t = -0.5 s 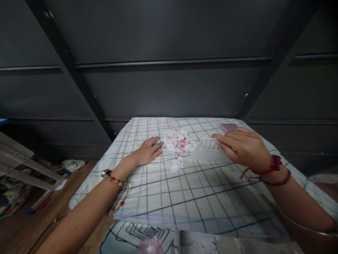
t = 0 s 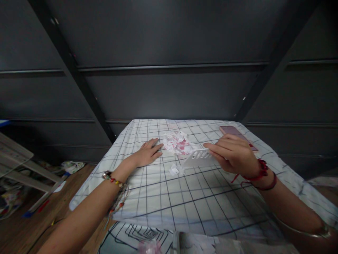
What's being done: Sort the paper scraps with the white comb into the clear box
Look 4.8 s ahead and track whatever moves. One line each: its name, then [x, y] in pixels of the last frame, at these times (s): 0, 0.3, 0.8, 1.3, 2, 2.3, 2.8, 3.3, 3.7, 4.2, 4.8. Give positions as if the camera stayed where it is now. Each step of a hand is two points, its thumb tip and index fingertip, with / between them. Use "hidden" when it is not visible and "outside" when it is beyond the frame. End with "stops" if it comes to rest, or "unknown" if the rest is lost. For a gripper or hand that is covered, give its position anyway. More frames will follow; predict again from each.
white comb: [202, 157] [195, 157] [191, 164] [202, 170] [198, 170] [201, 172] [201, 171] [207, 169] [212, 165] [206, 169] [204, 168]
bunch of white paper scraps: [176, 169] [176, 171] [176, 177] [177, 185] [178, 186] [179, 187] [182, 188] [185, 187] stops
right hand: [211, 151]/[204, 149] [207, 153]/[197, 152] [204, 160]/[194, 159] [214, 162]/[204, 161] [213, 164]/[200, 162] [214, 167]/[201, 164] [215, 166]/[204, 163] [220, 161]/[212, 157] [222, 155]/[216, 152] [219, 160]/[209, 158] [219, 160]/[208, 158]

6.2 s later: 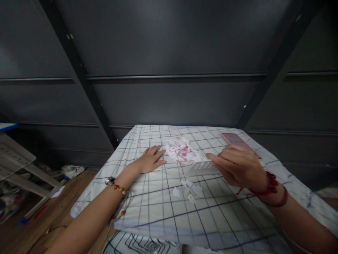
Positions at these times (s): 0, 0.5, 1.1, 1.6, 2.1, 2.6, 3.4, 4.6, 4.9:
white comb: [205, 168] [206, 158] [202, 164] [198, 179] [208, 204] [208, 197] [215, 210] outside outside
bunch of white paper scraps: [189, 190] [189, 190] [189, 190] [189, 196] [195, 217] [199, 212] [204, 230] outside outside
left hand: [165, 162]/[165, 152] [166, 162]/[165, 151] [165, 162]/[165, 152] [164, 162]/[165, 152] [163, 161]/[164, 152] [160, 167]/[163, 158] [152, 181]/[155, 169] stops
right hand: [218, 161]/[208, 159] [216, 155]/[211, 152] [215, 160]/[208, 156] [211, 168]/[209, 175] [228, 184]/[221, 191] [227, 194]/[217, 193] [229, 198]/[223, 201] [252, 252]/outside outside

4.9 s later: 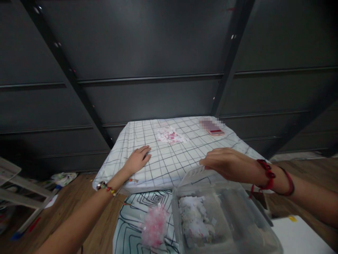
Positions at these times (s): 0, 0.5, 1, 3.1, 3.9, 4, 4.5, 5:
white comb: [198, 174] [200, 141] [202, 134] [168, 119] [188, 135] [186, 135] [174, 134] [166, 121]
pile of pink and white paper scraps: [170, 135] [170, 135] [170, 135] [170, 135] [170, 135] [170, 135] [164, 139] [163, 138]
left hand: [150, 155]/[151, 149] [150, 154]/[150, 149] [149, 154]/[151, 149] [153, 136]/[149, 132] [151, 135]/[147, 133] stops
right hand: [205, 164]/[205, 170] [206, 137]/[201, 137] [206, 127]/[204, 127] [167, 123]/[168, 118] [175, 124]/[178, 120] [174, 125]/[176, 123] [171, 118]/[171, 117] [168, 115]/[166, 116]

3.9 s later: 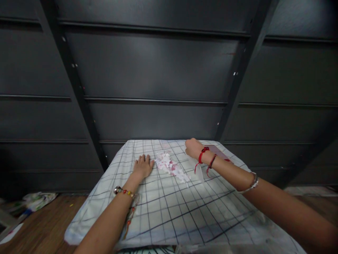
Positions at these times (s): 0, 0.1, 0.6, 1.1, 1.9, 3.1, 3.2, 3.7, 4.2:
white comb: [196, 167] [195, 167] [180, 163] [171, 146] [183, 154] [195, 168] [195, 168] [194, 165] [193, 170]
right hand: [182, 151]/[185, 146] [181, 153]/[183, 150] [178, 144]/[177, 142] [174, 140]/[171, 140] [190, 148]/[184, 147] [205, 162]/[196, 163] [205, 161]/[196, 162] [204, 159]/[195, 160] [203, 162]/[196, 163]

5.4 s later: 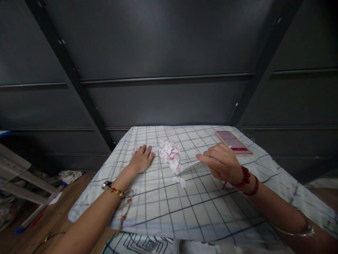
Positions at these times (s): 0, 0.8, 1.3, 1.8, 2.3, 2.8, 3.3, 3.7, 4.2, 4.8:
white comb: [193, 166] [197, 167] [202, 173] [203, 173] [205, 174] [203, 174] [206, 173] [205, 185] [185, 196] [173, 238]
small clump of white paper scraps: [180, 181] [180, 181] [189, 195] [191, 193] [193, 192] [188, 186] [190, 186] [188, 187] [181, 216] outside
right hand: [208, 159]/[197, 160] [210, 158]/[199, 160] [213, 160]/[204, 161] [214, 159]/[205, 159] [214, 160]/[206, 160] [214, 159]/[205, 159] [217, 159]/[208, 159] [218, 172]/[207, 172] [198, 185]/[186, 183] [193, 227]/[180, 219]

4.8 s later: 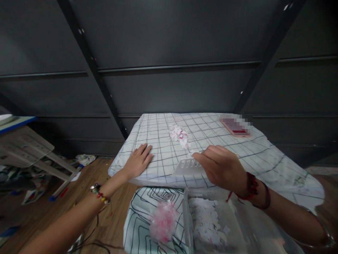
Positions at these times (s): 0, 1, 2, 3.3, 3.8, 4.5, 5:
white comb: [190, 167] [210, 142] [207, 140] [209, 149] [215, 159] [222, 144] [201, 134]
left hand: [152, 155]/[151, 147] [153, 155]/[152, 149] [175, 153]/[174, 146] [175, 153]/[174, 146] [175, 153]/[174, 146] [174, 153]/[175, 147] [175, 131]/[176, 125]
right hand: [203, 159]/[194, 159] [222, 137]/[215, 136] [220, 135]/[213, 136] [222, 140]/[215, 143] [231, 150]/[224, 154] [231, 138]/[225, 138] [213, 128]/[204, 129]

